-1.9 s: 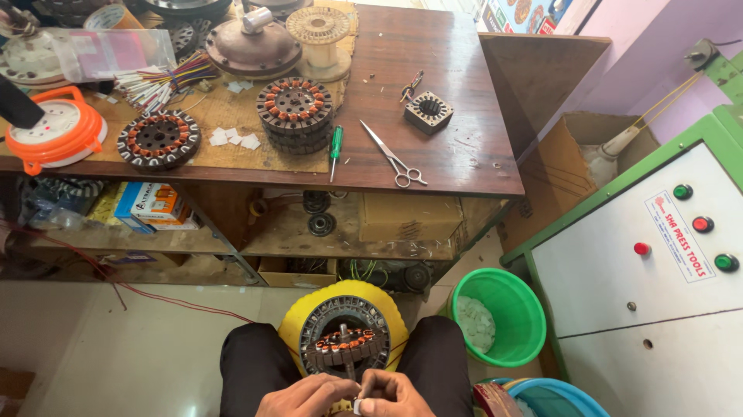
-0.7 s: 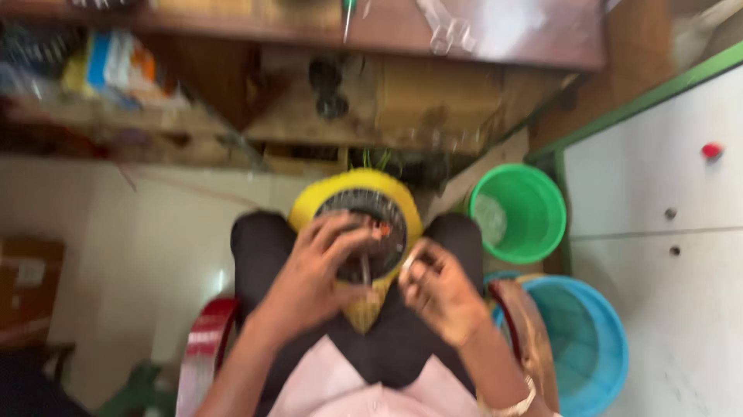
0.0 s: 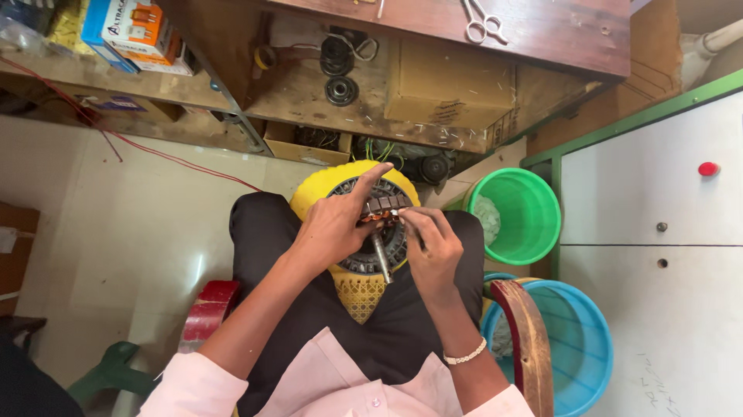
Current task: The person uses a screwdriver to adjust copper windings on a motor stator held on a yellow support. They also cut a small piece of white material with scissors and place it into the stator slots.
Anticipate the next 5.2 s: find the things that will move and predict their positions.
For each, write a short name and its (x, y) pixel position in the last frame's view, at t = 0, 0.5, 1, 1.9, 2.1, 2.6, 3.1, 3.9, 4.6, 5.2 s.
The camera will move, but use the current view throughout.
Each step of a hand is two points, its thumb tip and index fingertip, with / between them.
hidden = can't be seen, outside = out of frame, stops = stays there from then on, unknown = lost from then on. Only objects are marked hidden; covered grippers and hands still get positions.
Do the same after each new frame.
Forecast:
small white insulation piece: (395, 213) (392, 212) (391, 213) (391, 221) (389, 220) (389, 220) (400, 223) (388, 219) (381, 218) (368, 216)
left hand: (375, 226)/(381, 164) (380, 219)/(385, 194) (377, 218)/(381, 202) (380, 226)/(388, 213) (383, 229)/(387, 211) (384, 231)/(388, 209) (386, 226)/(391, 197) (379, 229)/(388, 202) (377, 232)/(390, 183) (368, 226)/(383, 169)
right hand: (406, 217)/(405, 210) (402, 218)/(401, 206) (401, 220)/(400, 211) (401, 228)/(403, 219) (400, 230)/(397, 220) (404, 230)/(395, 219) (406, 224)/(408, 217) (395, 230)/(393, 217) (390, 228)/(381, 215) (382, 221)/(373, 216)

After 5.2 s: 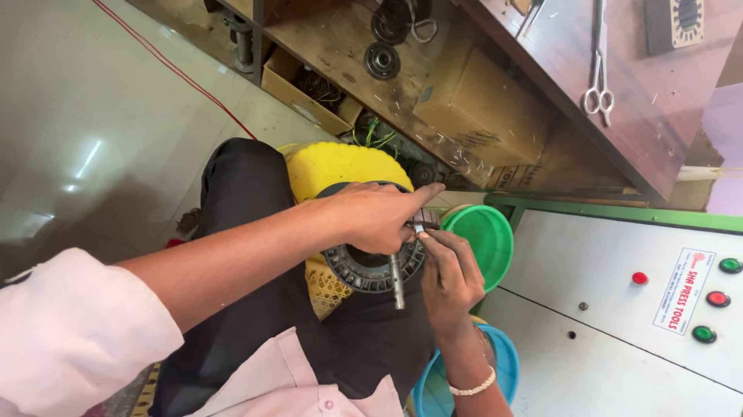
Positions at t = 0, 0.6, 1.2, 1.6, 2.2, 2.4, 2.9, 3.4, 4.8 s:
copper-wound stator with metal shaft: (401, 218) (395, 220) (398, 251) (395, 258) (391, 258) (399, 259) (387, 249) (393, 251) (397, 253)
small white insulation piece: (418, 228) (408, 227) (401, 264) hidden hidden hidden hidden hidden hidden
green-handled screwdriver: (529, 20) (529, 20) (529, 20) (529, 20) (529, 20) (529, 20) (529, 20) (553, 89) (466, 300)
left hand: (406, 235)/(440, 181) (396, 238)/(444, 204) (399, 273)/(399, 210) (390, 280)/(386, 251) (384, 282)/(381, 257) (396, 281)/(399, 249) (392, 282)/(405, 243) (392, 283)/(408, 256) (408, 283)/(401, 261)
right hand: (429, 238)/(427, 233) (417, 240)/(419, 231) (402, 268)/(423, 227) (400, 273)/(414, 251) (405, 271)/(411, 255) (419, 294)/(431, 253) outside/(577, 11) (563, 75)/(586, 58) (462, 304)/(503, 291)

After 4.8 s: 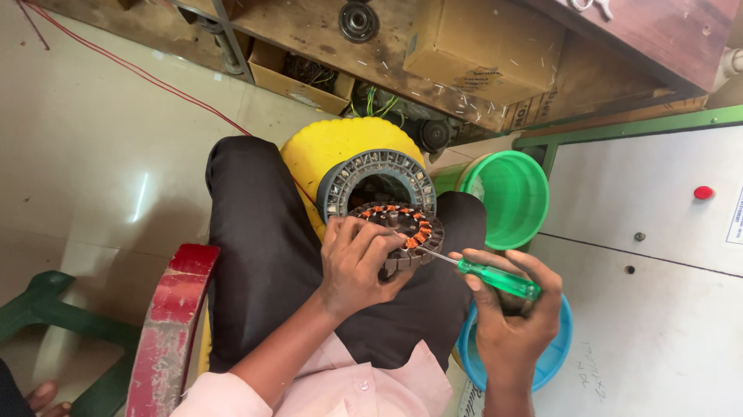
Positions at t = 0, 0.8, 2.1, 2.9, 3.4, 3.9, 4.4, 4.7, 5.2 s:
green-handled screwdriver: (474, 270) (543, 274) (464, 261) (512, 273) (501, 272) (483, 244) (486, 266) (507, 277) (473, 264)
right hand: (471, 274)/(512, 254) (537, 274)/(580, 275) (461, 264)/(492, 254) (519, 277)/(552, 264) (504, 274)/(536, 260) (494, 238)/(508, 224) (486, 269)/(517, 257) (515, 284)/(542, 277) (470, 264)/(504, 256)

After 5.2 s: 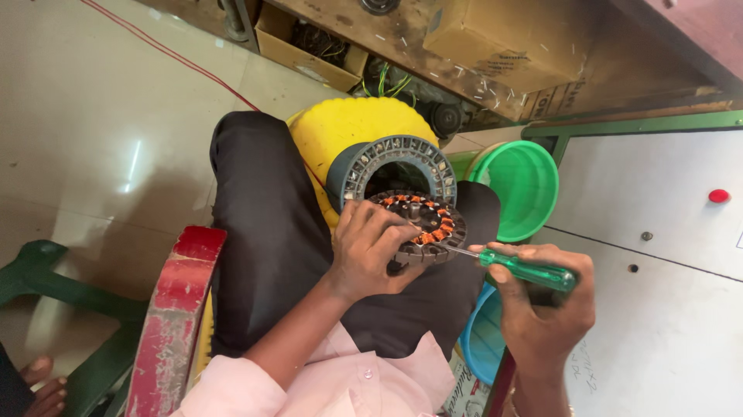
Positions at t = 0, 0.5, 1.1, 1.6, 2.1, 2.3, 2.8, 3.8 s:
green-handled screwdriver: (499, 261) (491, 273) (503, 268) (487, 297) (524, 273) (515, 258) (497, 256) (493, 250)
right hand: (495, 260)/(533, 253) (482, 284)/(506, 258) (499, 270)/(537, 265) (485, 290)/(531, 301) (527, 277)/(562, 272) (516, 261)/(546, 248) (496, 254)/(526, 245) (489, 253)/(511, 238)

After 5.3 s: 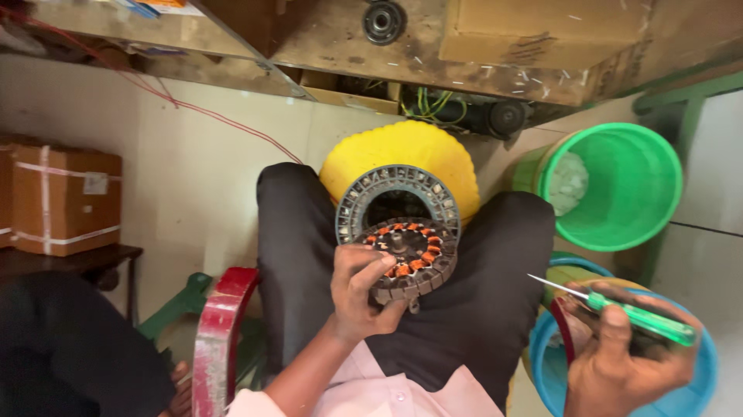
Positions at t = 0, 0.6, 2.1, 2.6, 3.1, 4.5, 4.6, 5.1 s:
copper-wound stator with metal shaft: (404, 256) (404, 258) (401, 254) (401, 255) (399, 255) (423, 265) (426, 264) (428, 255)
green-handled screwdriver: (608, 305) (620, 317) (463, 283) (458, 286) (459, 317) (629, 291) (615, 294) (592, 317)
left hand: (407, 287)/(395, 260) (398, 287)/(384, 261) (418, 285)/(404, 261) (418, 286)/(404, 262) (420, 289)/(402, 264) (413, 295)/(420, 261) (413, 294)/(418, 263) (408, 288)/(422, 255)
right hand: (607, 305)/(628, 310) (630, 324)/(645, 325) (454, 284)/(474, 265) (446, 284)/(468, 265) (451, 305)/(479, 308) (629, 290)/(653, 278) (612, 298)/(634, 283) (590, 316)/(605, 303)

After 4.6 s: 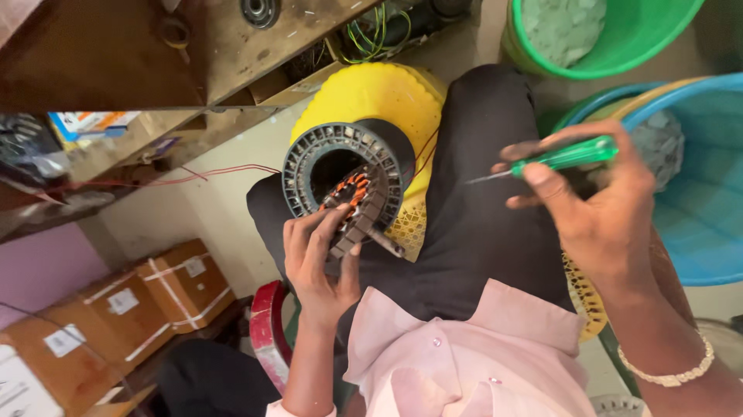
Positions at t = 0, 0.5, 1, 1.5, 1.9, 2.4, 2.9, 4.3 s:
copper-wound stator with metal shaft: (356, 210) (361, 202) (353, 202) (345, 200) (344, 205) (325, 186) (326, 190) (334, 203)
green-handled screwdriver: (539, 163) (533, 196) (526, 194) (525, 190) (550, 185) (494, 208) (381, 191) (446, 245)
left hand: (359, 242)/(343, 211) (356, 239)/(350, 203) (355, 227)/(327, 210) (352, 227)/(328, 214) (348, 231)/(329, 203) (343, 202)/(321, 175) (336, 207)/(320, 177) (348, 222)/(335, 188)
right hand: (535, 168)/(555, 144) (528, 196)/(543, 177) (520, 194)/(534, 176) (525, 190)/(543, 166) (568, 168)/(551, 170) (483, 212)/(507, 203) (407, 206)/(369, 183) (459, 245)/(449, 226)

